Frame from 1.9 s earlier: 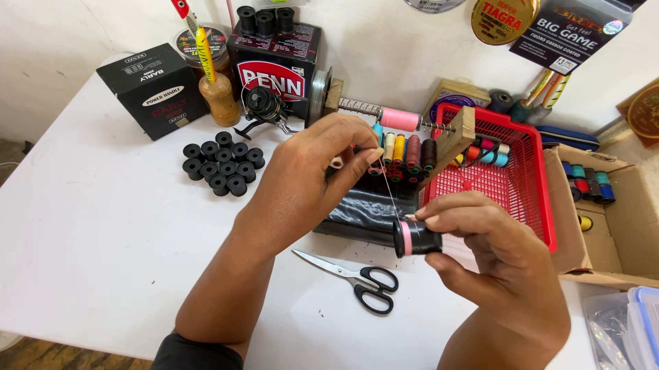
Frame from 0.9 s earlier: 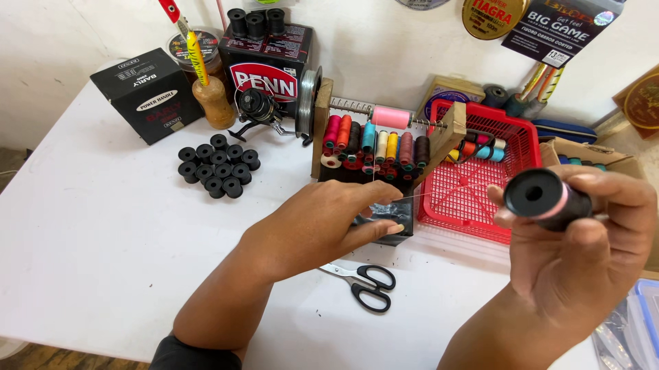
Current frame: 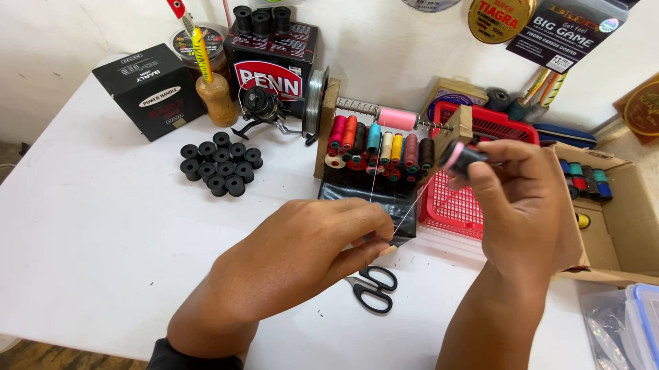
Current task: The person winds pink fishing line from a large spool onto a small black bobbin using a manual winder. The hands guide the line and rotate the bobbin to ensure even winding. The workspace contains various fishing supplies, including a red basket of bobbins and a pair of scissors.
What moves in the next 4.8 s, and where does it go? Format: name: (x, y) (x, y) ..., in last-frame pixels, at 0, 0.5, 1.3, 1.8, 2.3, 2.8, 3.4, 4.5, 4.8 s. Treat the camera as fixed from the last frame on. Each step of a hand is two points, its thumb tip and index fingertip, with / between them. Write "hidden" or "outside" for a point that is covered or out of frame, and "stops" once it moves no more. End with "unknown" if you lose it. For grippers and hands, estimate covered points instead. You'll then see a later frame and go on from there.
black bobbin with pink line: (462, 161) (406, 190) (398, 225) (419, 245) (473, 220) (483, 200) (458, 187) (420, 177) (433, 174)
left hand: (388, 247)/(376, 247) (362, 187)/(356, 186) (364, 160)/(358, 161) (381, 170)/(372, 176) (405, 203)/(399, 200) (412, 227)/(399, 215) (412, 249)/(399, 228) (401, 246)/(392, 226) (403, 246)/(392, 226)
right hand: (478, 163)/(487, 150) (413, 198)/(416, 179) (410, 243)/(407, 217) (439, 268)/(438, 233) (503, 247)/(509, 205) (510, 221)/(519, 188) (478, 207)/(497, 181) (430, 189)/(445, 167) (442, 187)/(459, 167)

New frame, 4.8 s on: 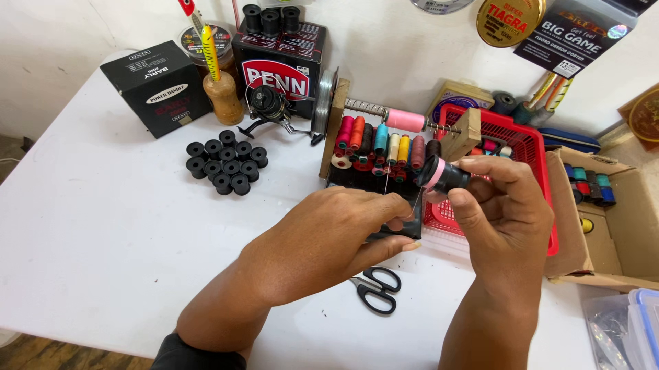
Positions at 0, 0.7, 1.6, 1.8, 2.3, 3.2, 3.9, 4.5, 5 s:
black bobbin with pink line: (443, 176) (446, 177) (420, 199) (416, 203) (453, 269) (516, 163) (460, 172) (420, 206) (422, 220)
left hand: (413, 247)/(402, 227) (398, 225)/(392, 217) (390, 188)/(386, 186) (394, 185)/(387, 181) (409, 214)/(401, 222) (405, 255)/(398, 244) (398, 228)/(389, 228) (388, 180)/(382, 179) (386, 171)/(379, 171)
right hand: (453, 189)/(470, 169) (456, 187)/(471, 168) (430, 211)/(435, 185) (428, 217)/(432, 188) (487, 282)/(467, 248) (549, 172)/(547, 160) (467, 179)/(481, 160) (430, 221)/(433, 192) (433, 233)/(434, 207)

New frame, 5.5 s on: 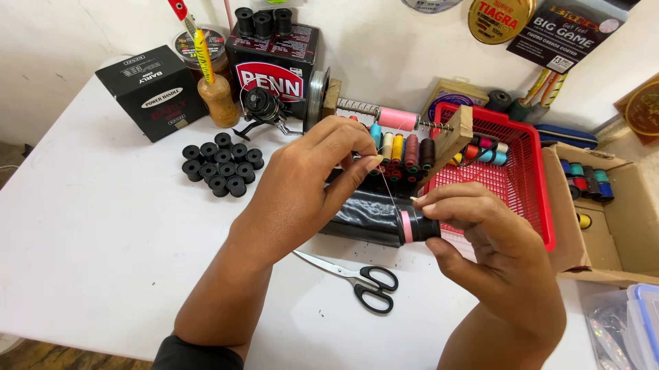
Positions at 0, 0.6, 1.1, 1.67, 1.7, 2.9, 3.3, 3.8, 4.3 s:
black bobbin with pink line: (417, 225) (468, 251) (535, 186) (522, 158) (522, 158) (448, 162) (422, 176) (410, 193) (408, 214)
left hand: (375, 159)/(369, 159) (395, 181)/(386, 182) (396, 218)/(398, 194) (392, 248)/(388, 221) (393, 249)/(388, 222) (375, 231)/(372, 229) (376, 195)/(370, 195) (369, 168)/(364, 165) (369, 157)/(368, 156)
right hand: (431, 242)/(428, 216) (499, 275)/(499, 235) (574, 208)/(565, 180) (556, 170)/(553, 156) (554, 169)/(551, 155) (457, 173)/(469, 154) (435, 185)/(436, 167) (421, 207)/(420, 179) (419, 230)/(417, 201)

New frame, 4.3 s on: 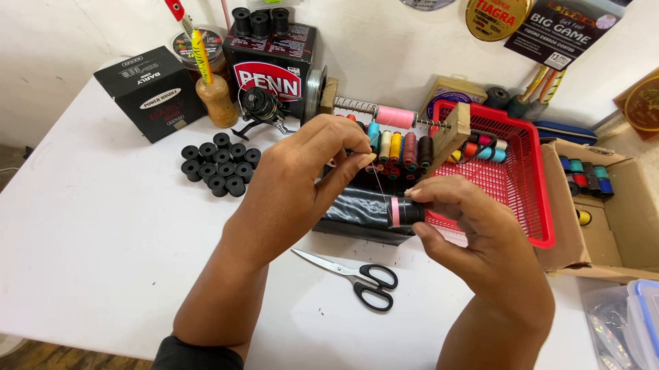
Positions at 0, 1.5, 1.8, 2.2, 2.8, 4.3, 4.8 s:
black bobbin with pink line: (406, 212) (543, 238) (531, 173) (489, 153) (452, 163) (397, 204) (397, 217)
left hand: (365, 155)/(365, 155) (395, 246)/(405, 194) (395, 264)/(396, 218) (391, 275)/(393, 236) (376, 247)/(369, 239) (369, 168)/(361, 168) (372, 160)/(367, 159)
right hand: (417, 228)/(415, 200) (589, 261)/(577, 220) (567, 194)/(559, 165) (513, 164)/(516, 148) (466, 168)/(470, 152) (408, 217)/(401, 199) (409, 239)/(404, 211)

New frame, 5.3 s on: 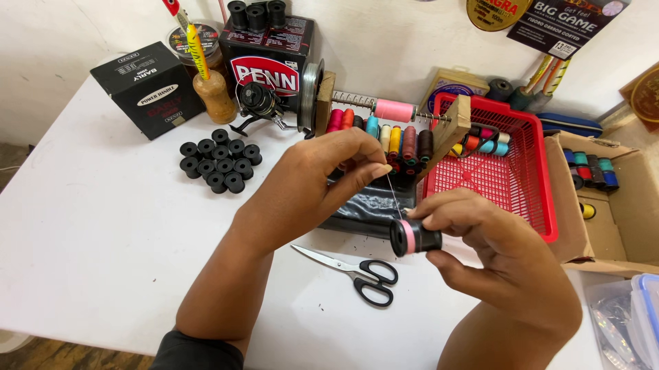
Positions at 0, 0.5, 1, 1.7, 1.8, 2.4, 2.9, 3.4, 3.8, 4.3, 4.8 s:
black bobbin with pink line: (415, 236) (540, 254) (543, 155) (476, 142) (468, 142) (405, 175) (388, 208) (466, 240) (529, 155) (464, 144) (410, 169)
left hand: (383, 171)/(378, 169) (407, 227)/(412, 188) (400, 268)/(399, 217) (386, 266)/(385, 243) (382, 260)/(375, 245) (358, 188)/(355, 187) (353, 144)/(353, 148) (396, 175)/(390, 176) (410, 222)/(407, 208) (396, 230)/(392, 215) (375, 176)/(371, 179)
right hand: (431, 258)/(433, 229) (580, 275)/(582, 226) (579, 163)/(575, 150) (497, 147)/(502, 134) (487, 149)/(494, 134) (415, 183)/(417, 165) (400, 227)/(396, 198) (500, 264)/(494, 221) (569, 163)/(552, 146) (485, 145)/(484, 137) (420, 177)/(422, 160)

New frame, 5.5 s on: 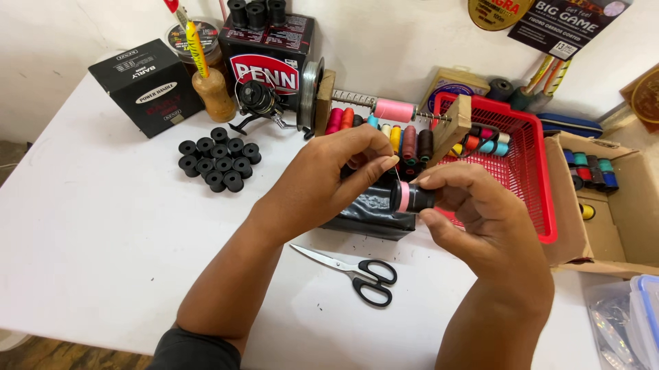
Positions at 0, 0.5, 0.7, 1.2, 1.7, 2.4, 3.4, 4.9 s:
black bobbin with pink line: (412, 197) (440, 155) (435, 154) (423, 152) (421, 153) (417, 151) (413, 158) (408, 163)
left hand: (393, 162)/(387, 166) (408, 168)/(420, 157) (412, 177)/(425, 148) (406, 162)/(408, 166) (402, 160)/(404, 164) (400, 161)/(407, 155) (394, 171)/(411, 140) (391, 175)/(412, 139)
right hand: (425, 216)/(427, 185) (454, 170)/(467, 141) (448, 168)/(456, 132) (432, 169)/(428, 140) (422, 175)/(441, 132) (415, 171)/(433, 136) (414, 180)/(433, 134) (411, 179)/(410, 150)

